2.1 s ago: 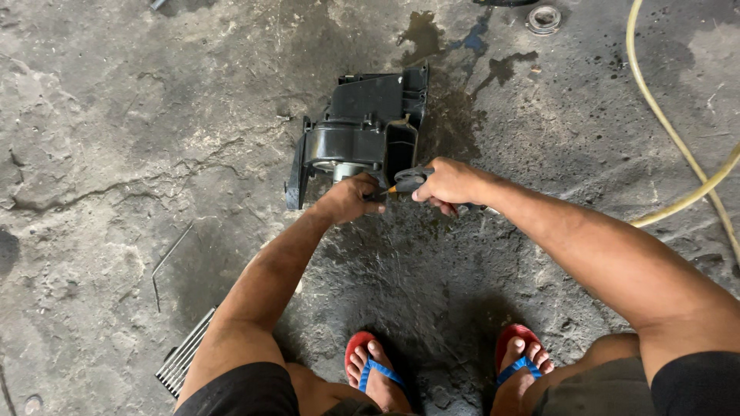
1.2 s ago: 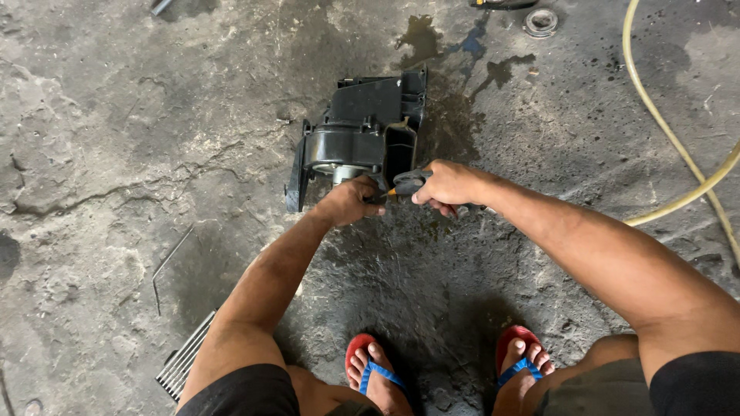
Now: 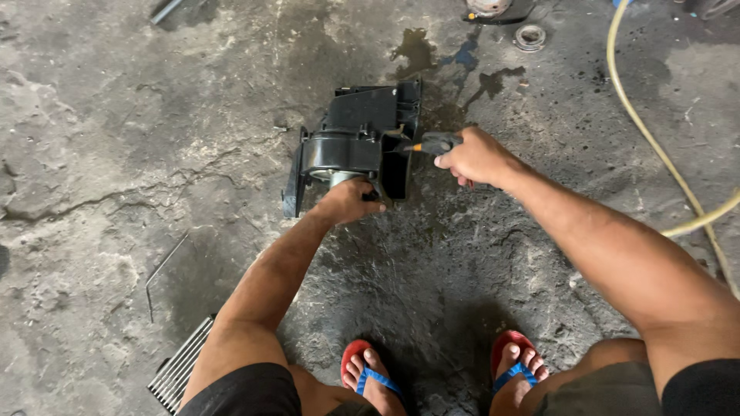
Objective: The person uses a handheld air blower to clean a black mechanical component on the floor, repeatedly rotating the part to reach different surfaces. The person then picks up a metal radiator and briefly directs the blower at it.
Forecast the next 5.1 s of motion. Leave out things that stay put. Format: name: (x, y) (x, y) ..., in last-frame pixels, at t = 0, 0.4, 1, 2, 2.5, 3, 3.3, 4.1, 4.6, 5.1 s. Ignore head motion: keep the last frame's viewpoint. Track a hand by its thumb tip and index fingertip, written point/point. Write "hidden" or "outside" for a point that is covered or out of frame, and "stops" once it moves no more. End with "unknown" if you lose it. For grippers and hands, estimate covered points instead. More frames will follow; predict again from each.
air blow gun with orange tip: (437, 143) (431, 146) (413, 172) (406, 207) (393, 220) (391, 219) (391, 218) (421, 153) (420, 153) (418, 164)
left hand: (382, 210)/(371, 195) (384, 210)/(372, 194) (379, 206)/(369, 186) (376, 201)/(377, 194) (376, 202)/(376, 193) (378, 202)/(379, 197) (380, 201)/(380, 195) (385, 187)/(378, 186) (384, 185)/(376, 191) (379, 179)/(375, 188)
right hand: (438, 163)/(447, 166) (438, 163)/(444, 156) (425, 187)/(433, 187) (430, 218)/(422, 206) (399, 237)/(393, 209) (403, 240)/(389, 208) (406, 240)/(389, 208) (424, 181)/(423, 171) (423, 173)/(426, 165) (422, 183)/(422, 167)

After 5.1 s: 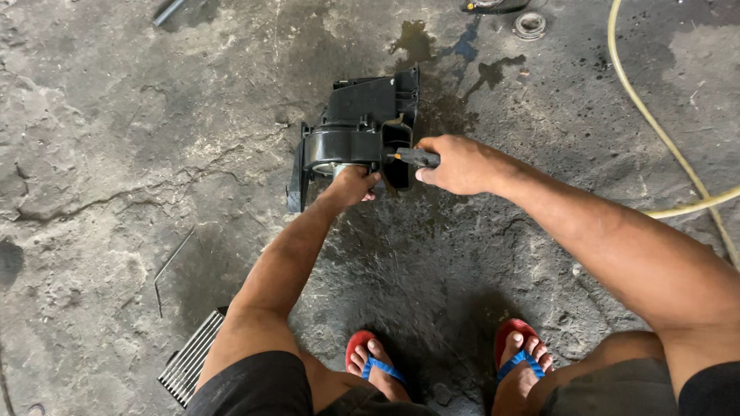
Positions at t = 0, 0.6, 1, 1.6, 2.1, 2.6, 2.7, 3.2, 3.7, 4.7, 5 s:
black blower motor housing: (356, 133) (355, 133) (356, 129) (363, 123) (355, 122) (361, 126) (360, 125) (360, 125) (360, 125) (334, 143) (341, 158)
air blow gun with orange tip: (417, 157) (420, 169) (419, 168) (425, 165) (435, 161) (413, 178) (414, 181) (404, 192) (405, 192) (419, 145) (413, 149)
left hand: (378, 174)/(374, 184) (374, 181)/(374, 184) (376, 170)/(370, 170) (392, 184)/(376, 121) (387, 170)/(376, 135) (378, 182)/(382, 149) (371, 205)/(381, 178) (377, 207)/(383, 199) (316, 212)/(325, 192) (363, 204)/(356, 176) (374, 239)/(365, 200)
right hand: (422, 176)/(421, 161) (423, 188)/(423, 176) (425, 184)/(425, 173) (432, 181)/(432, 172) (436, 180)/(439, 173) (417, 193)/(420, 185) (418, 197)/(420, 187) (409, 208)/(411, 200) (410, 210)/(413, 201) (418, 164)/(420, 153) (415, 167)/(418, 161)

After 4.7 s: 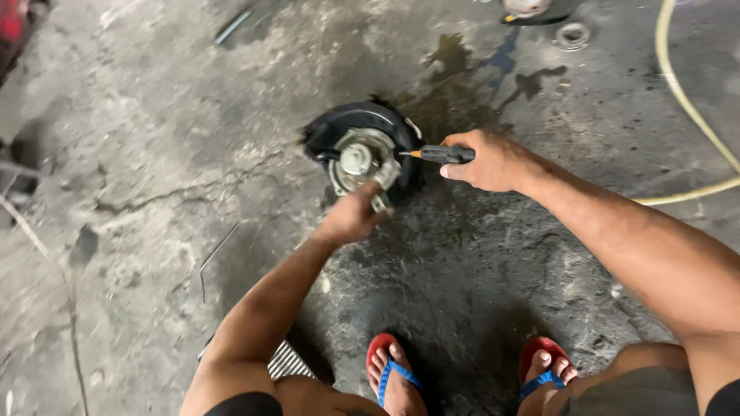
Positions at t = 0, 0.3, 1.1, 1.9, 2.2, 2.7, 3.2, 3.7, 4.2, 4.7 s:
black blower motor housing: (363, 151) (370, 166) stops
air blow gun with orange tip: (445, 154) (440, 158) (445, 182) (453, 180) (452, 179) (451, 180) (456, 135) (436, 137) (447, 149) (444, 177)
left hand: (389, 211)/(384, 183) (399, 247)/(392, 207) (385, 192)/(392, 164) (392, 197)/(395, 177) (392, 197)/(394, 176) (393, 193)/(394, 177) (396, 181)/(376, 156) (396, 189)/(367, 150) stops
right hand: (444, 173)/(446, 162) (441, 176)/(445, 170) (444, 197)/(448, 191) (446, 195)/(452, 203) (441, 195)/(450, 203) (446, 196)/(453, 203) (452, 154)/(458, 157) (434, 155)/(443, 157) (452, 162)/(459, 158) (451, 191)/(464, 192)

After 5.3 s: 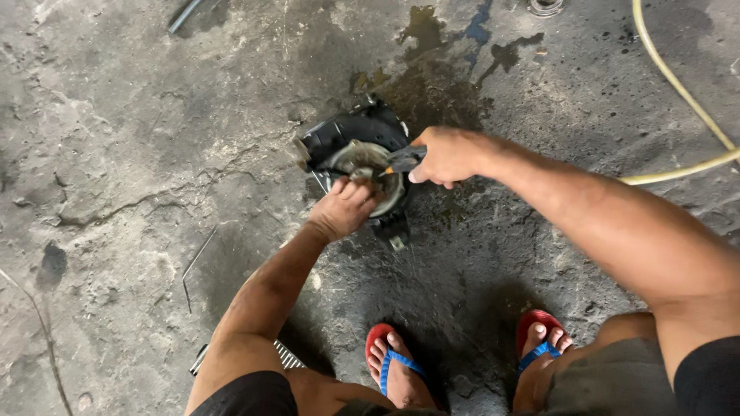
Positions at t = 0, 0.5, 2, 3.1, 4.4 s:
air blow gun with orange tip: (407, 158) (407, 151) (397, 169) (404, 192) (411, 207)
left hand: (370, 217)/(383, 196) (382, 210)/(379, 175) (376, 207)/(363, 189) (347, 234)/(366, 217) (377, 260)/(393, 228)
right hand: (418, 175)/(419, 172) (415, 169)/(425, 169) (406, 187)/(408, 181) (418, 205)/(426, 202) (430, 222)/(444, 220)

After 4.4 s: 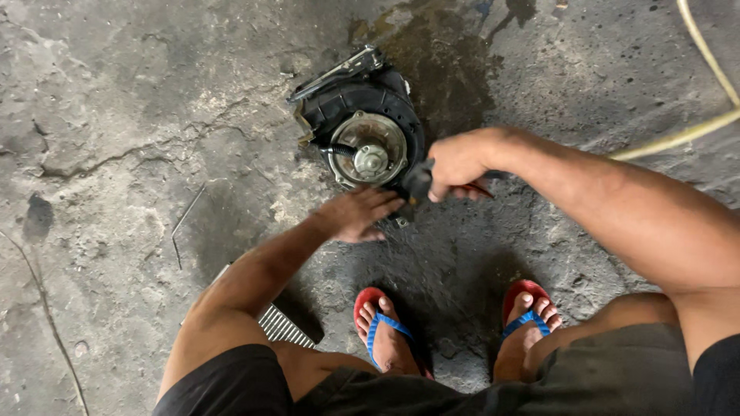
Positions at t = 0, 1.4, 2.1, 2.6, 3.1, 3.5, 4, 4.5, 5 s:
black blower motor housing: (360, 129) (346, 149) (349, 149) stops
air blow gun with orange tip: (421, 179) (439, 108) (445, 103) (415, 97) (401, 103) (424, 121) (435, 132) (435, 121) (443, 140)
left hand: (382, 234)/(399, 202) (396, 233)/(382, 228) (400, 235)/(382, 226) (401, 232)/(386, 220) stops
right hand: (439, 195)/(454, 194) (441, 128)/(445, 120) (449, 123)/(450, 110) (419, 116)/(420, 104) (408, 119)/(410, 109) (434, 141)/(433, 132) (448, 148)/(452, 149) (443, 138)/(448, 138) (450, 155)/(451, 148)

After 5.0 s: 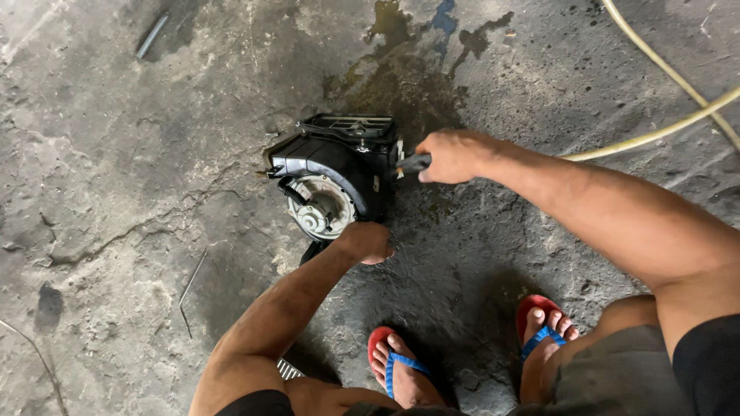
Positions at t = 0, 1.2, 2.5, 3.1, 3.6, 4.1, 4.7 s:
air blow gun with orange tip: (415, 163) (423, 151) stops
left hand: (391, 254)/(377, 247) (385, 229)/(383, 197) (378, 218)/(378, 188) (387, 229)/(385, 207) (382, 216)/(381, 190) (384, 221)/(383, 202) (388, 209)/(387, 184)
right hand: (424, 176)/(425, 169) (427, 170)/(432, 165) (431, 170)/(440, 167) stops

